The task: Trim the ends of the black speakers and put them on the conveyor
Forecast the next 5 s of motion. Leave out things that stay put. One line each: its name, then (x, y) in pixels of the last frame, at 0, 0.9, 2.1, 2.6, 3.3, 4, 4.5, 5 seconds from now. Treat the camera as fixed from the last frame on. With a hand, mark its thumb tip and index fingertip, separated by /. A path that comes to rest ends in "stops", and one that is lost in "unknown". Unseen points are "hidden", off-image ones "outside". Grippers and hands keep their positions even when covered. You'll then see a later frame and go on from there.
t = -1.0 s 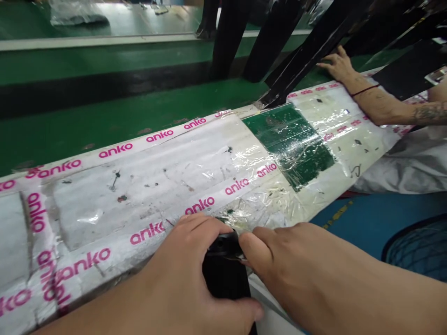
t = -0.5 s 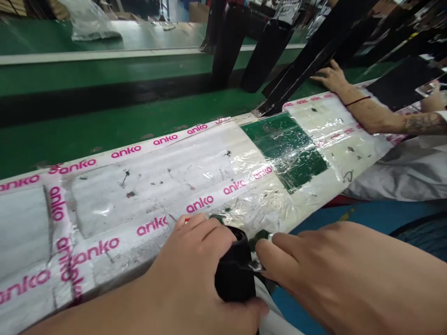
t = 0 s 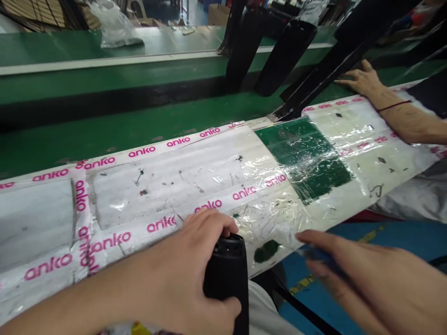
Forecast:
blue utility knife: (320, 258) (259, 273) (250, 267) (254, 262) (258, 270) (249, 264) (250, 263) (268, 259)
black cylindrical speaker: (228, 284) (228, 279) (230, 270) (233, 283) (235, 279) (232, 273) (236, 271) (236, 279)
left hand: (234, 307)/(233, 246) (254, 321)/(229, 261) (244, 305)/(223, 260) (249, 292)/(227, 263) (239, 285)/(224, 265) (236, 280)/(226, 262) (240, 271)/(229, 261) (250, 276)/(232, 260)
right hand: (316, 250)/(291, 242) (290, 283)/(253, 262) (277, 276)/(252, 259) (286, 279)/(264, 276) (285, 274)/(254, 260) (288, 278)/(257, 264) (275, 261)/(254, 251) unknown

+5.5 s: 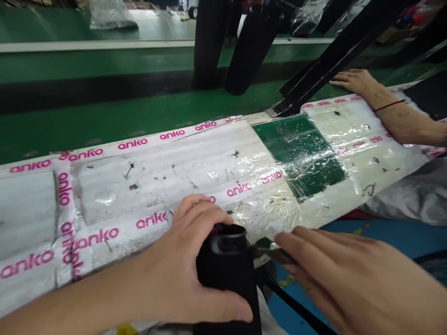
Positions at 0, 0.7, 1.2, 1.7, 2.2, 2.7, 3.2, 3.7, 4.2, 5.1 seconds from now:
blue utility knife: (278, 253) (262, 264) (257, 249) (251, 252) (245, 255) (248, 246) (239, 239) (274, 270) (289, 260) hidden
black cylindrical speaker: (227, 279) (229, 278) (234, 276) (222, 274) (223, 270) (221, 267) (216, 274) (223, 268) (242, 273) (249, 229)
left hand: (243, 307)/(236, 230) (259, 316)/(239, 251) (262, 289)/(240, 254) (234, 265)/(215, 245) (235, 264)/(214, 245) (224, 263)/(217, 249) (234, 261)/(219, 249) (222, 273)/(224, 207) (235, 297)/(221, 211) (282, 291)/(227, 193)
right hand: (311, 254)/(283, 248) (293, 273)/(261, 259) (291, 260)/(273, 260) unknown

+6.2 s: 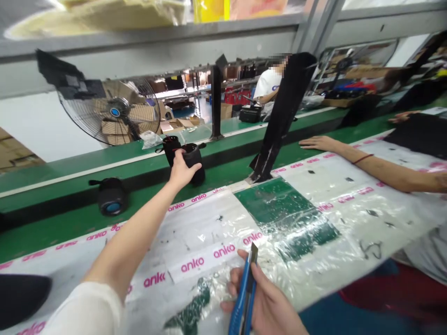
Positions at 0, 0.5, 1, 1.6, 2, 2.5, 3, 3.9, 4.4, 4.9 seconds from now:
blue utility knife: (244, 293) (242, 303) (221, 295) (218, 303) (220, 304) (216, 285) (216, 291) (216, 303) (206, 297) (210, 300)
black cylindrical speaker: (193, 164) outside (178, 327) (181, 319) (185, 318) (187, 327) (185, 321) (179, 327) (181, 323) (181, 322)
left hand: (198, 160)/(191, 151) (192, 313)/(183, 257) (196, 328)/(199, 270) (197, 327)/(197, 269) (197, 325)/(196, 276) (200, 318)/(200, 273) (191, 312)/(194, 270) (185, 334)/(185, 275) (186, 334)/(187, 277) (184, 330)/(186, 278)
right hand: (253, 264)/(240, 254) (239, 272)/(231, 266) (227, 298)/(215, 281) (247, 324)/(212, 287) (246, 328)/(217, 294) (241, 311)/(219, 306) unknown

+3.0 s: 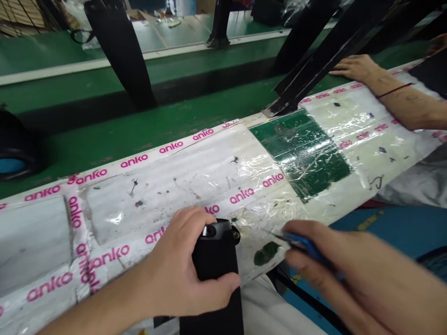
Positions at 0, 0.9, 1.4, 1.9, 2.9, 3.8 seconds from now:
blue utility knife: (246, 242) (250, 256) (234, 250) (236, 250) (243, 250) (260, 255)
black cylindrical speaker: (213, 279) (210, 284) (209, 279) (208, 280) (206, 286) (228, 278)
left hand: (222, 273)/(220, 228) (230, 311)/(204, 233) (229, 307)/(206, 235) (224, 302)/(206, 235) (215, 317)/(207, 221) (241, 315)/(207, 239)

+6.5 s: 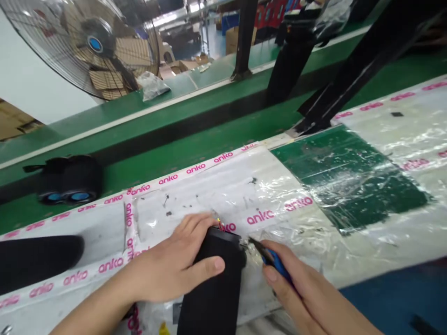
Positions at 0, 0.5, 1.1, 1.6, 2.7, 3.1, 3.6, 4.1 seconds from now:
blue utility knife: (275, 264) (258, 271) (251, 269) (252, 259) (290, 293) (269, 288) (302, 285) (265, 280)
black cylindrical speaker: (212, 284) (215, 269) (213, 264) (213, 265) (239, 297) (225, 292) (239, 283) (191, 293)
left hand: (221, 263)/(220, 224) (225, 276)/(230, 230) (222, 274)/(227, 231) (224, 269)/(227, 230) (240, 303)/(231, 232) (236, 277)/(220, 238) (246, 273)/(229, 230) (220, 278)/(213, 249)
right hand: (266, 267)/(252, 245) (267, 279)/(247, 256) (284, 300)/(246, 255) (265, 266)/(249, 259) (263, 299)/(262, 263) (245, 293)/(251, 258) (274, 269)/(279, 250) (258, 286)/(244, 264)

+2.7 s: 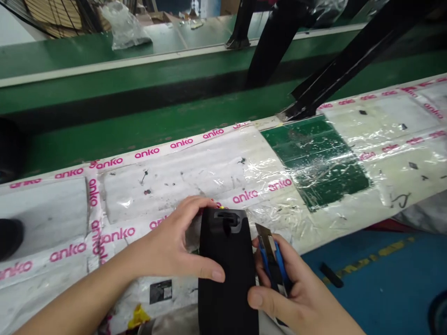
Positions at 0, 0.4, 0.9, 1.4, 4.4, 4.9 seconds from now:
blue utility knife: (272, 263) (253, 261) (280, 255) (251, 255) hidden hidden
black cylindrical speaker: (227, 274) (211, 273) (228, 262) (172, 281) (136, 50) (136, 50)
black cylindrical speaker: (272, 45) (272, 45) (272, 45) (272, 45) (242, 43) (232, 152)
left hand: (226, 279)/(217, 210) (223, 254)/(207, 216) (234, 250)/(215, 208) (205, 257)/(198, 228) (255, 38)/(247, 25) (231, 115)/(195, 103)
right hand: (251, 273)/(244, 238) (233, 269)/(233, 234) (258, 243)/(259, 225) (244, 260)/(230, 240) unknown

